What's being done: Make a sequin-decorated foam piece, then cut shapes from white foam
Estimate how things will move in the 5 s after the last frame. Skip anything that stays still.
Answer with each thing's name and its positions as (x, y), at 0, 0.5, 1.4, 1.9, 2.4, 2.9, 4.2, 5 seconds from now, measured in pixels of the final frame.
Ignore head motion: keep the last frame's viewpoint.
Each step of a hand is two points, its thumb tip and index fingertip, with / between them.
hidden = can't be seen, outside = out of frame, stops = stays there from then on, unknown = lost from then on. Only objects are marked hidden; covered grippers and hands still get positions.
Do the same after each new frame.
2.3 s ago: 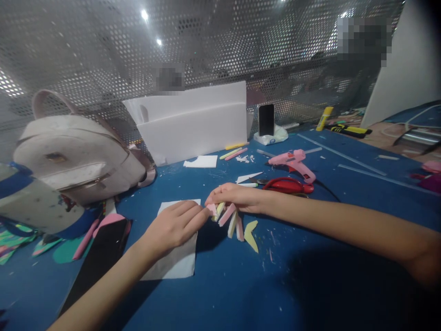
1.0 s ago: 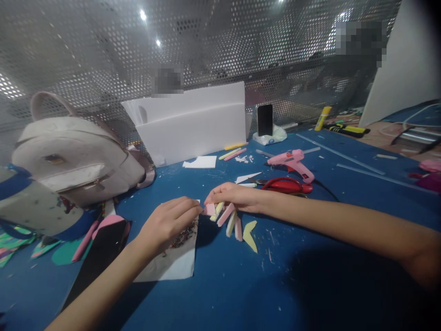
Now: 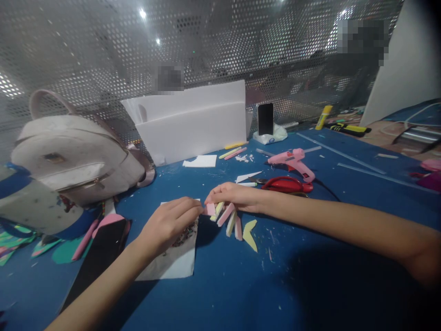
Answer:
left hand: (197, 215)/(205, 213) (197, 216)/(206, 215) (197, 206)/(201, 197) (201, 212)/(203, 189) (200, 207)/(202, 192) (198, 206)/(201, 192) (201, 203)/(198, 184) (204, 213)/(200, 200)
right hand: (206, 203)/(209, 206) (207, 204)/(208, 207) (206, 203)/(208, 205) (207, 203)/(207, 205) (207, 203)/(207, 205) (211, 208)/(208, 209) (204, 219)/(191, 217) (209, 182)/(206, 183)

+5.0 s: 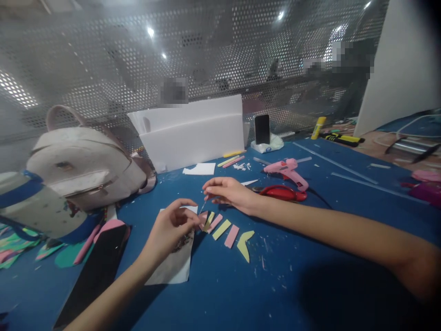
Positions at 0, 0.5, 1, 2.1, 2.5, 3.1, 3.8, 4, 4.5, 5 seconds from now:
pink and yellow segmented foam fish: (222, 229) (224, 227) (226, 225) (225, 227) (214, 225) (211, 228) (208, 227) stops
left hand: (200, 219)/(197, 207) (204, 218)/(200, 210) (205, 214)/(200, 206) (207, 224)/(205, 215) (196, 210)/(187, 200) stops
right hand: (205, 190)/(203, 190) (206, 210)/(202, 210) (206, 203)/(203, 203) (206, 207)/(202, 209) (207, 203)/(201, 206) (208, 211)/(199, 216) (203, 217)/(194, 218) (203, 216)/(195, 215) (203, 212)/(199, 212) (202, 208)/(200, 210)

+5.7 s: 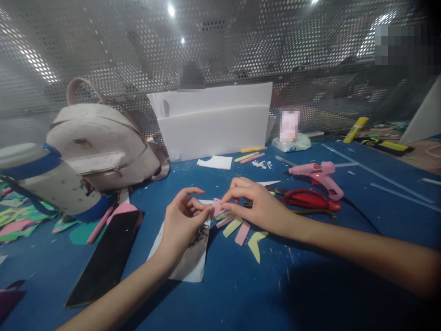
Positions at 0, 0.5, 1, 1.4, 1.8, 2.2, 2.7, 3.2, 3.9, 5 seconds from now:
left hand: (213, 207)/(204, 194) (214, 207)/(205, 194) (215, 209)/(207, 195) (214, 210)/(207, 196) (215, 208)/(207, 196) (214, 209)/(206, 196) (213, 208)/(206, 194) (213, 209)/(207, 195) (218, 214)/(211, 201) (221, 216)/(214, 205)
right hand: (224, 205)/(223, 210) (224, 206)/(230, 211) (229, 206)/(235, 210) (226, 205)/(226, 209) (227, 201)/(223, 208) (224, 200)/(221, 200) (222, 210)/(226, 215) (227, 206)/(235, 211) (234, 210)/(239, 213) (236, 211)/(241, 214)

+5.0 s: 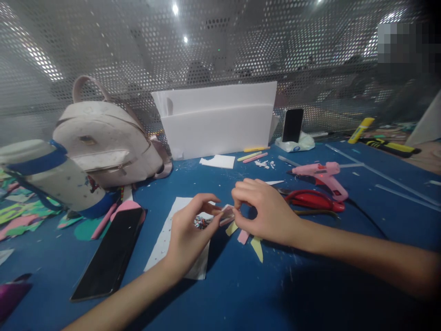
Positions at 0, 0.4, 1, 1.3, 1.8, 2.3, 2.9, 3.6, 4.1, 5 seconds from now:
left hand: (224, 215)/(217, 203) (224, 215)/(222, 207) (220, 217)/(223, 210) (219, 218)/(224, 213) (223, 220)/(226, 216) (221, 218)/(222, 210) (220, 213)/(216, 203) (223, 216)/(218, 204) (221, 210)/(214, 196) (222, 212)/(216, 199)
right hand: (240, 209)/(245, 213) (236, 211)/(243, 214) (233, 209)/(242, 212) (232, 210)/(242, 213) (231, 215)/(226, 201) (229, 213)/(224, 210) (227, 201)/(223, 203) (229, 201)/(228, 194) (232, 190)/(231, 185) (226, 202)/(233, 208)

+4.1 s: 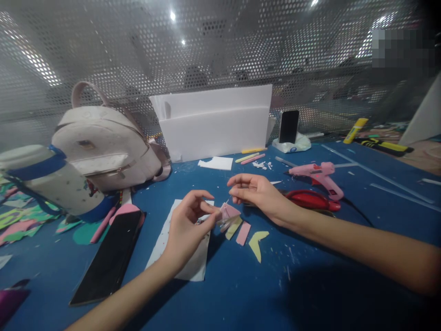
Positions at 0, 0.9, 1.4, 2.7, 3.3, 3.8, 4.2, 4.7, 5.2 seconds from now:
pink and yellow segmented foam fish: (234, 225) (233, 225) (233, 225) (234, 226) (233, 225) (235, 226) (235, 231) stops
left hand: (218, 211)/(212, 198) (220, 213)/(213, 200) (220, 213)/(213, 200) (219, 209)/(212, 196) (217, 207)/(209, 193) (218, 212)/(209, 203) (219, 219)/(212, 207) (222, 222)/(216, 208) (221, 221)/(216, 209)
right hand: (229, 191)/(228, 186) (223, 203)/(230, 209) (225, 195)/(233, 199) (231, 187)/(234, 192) (226, 198)/(224, 201) (225, 207)/(220, 211) (227, 219)/(224, 223) stops

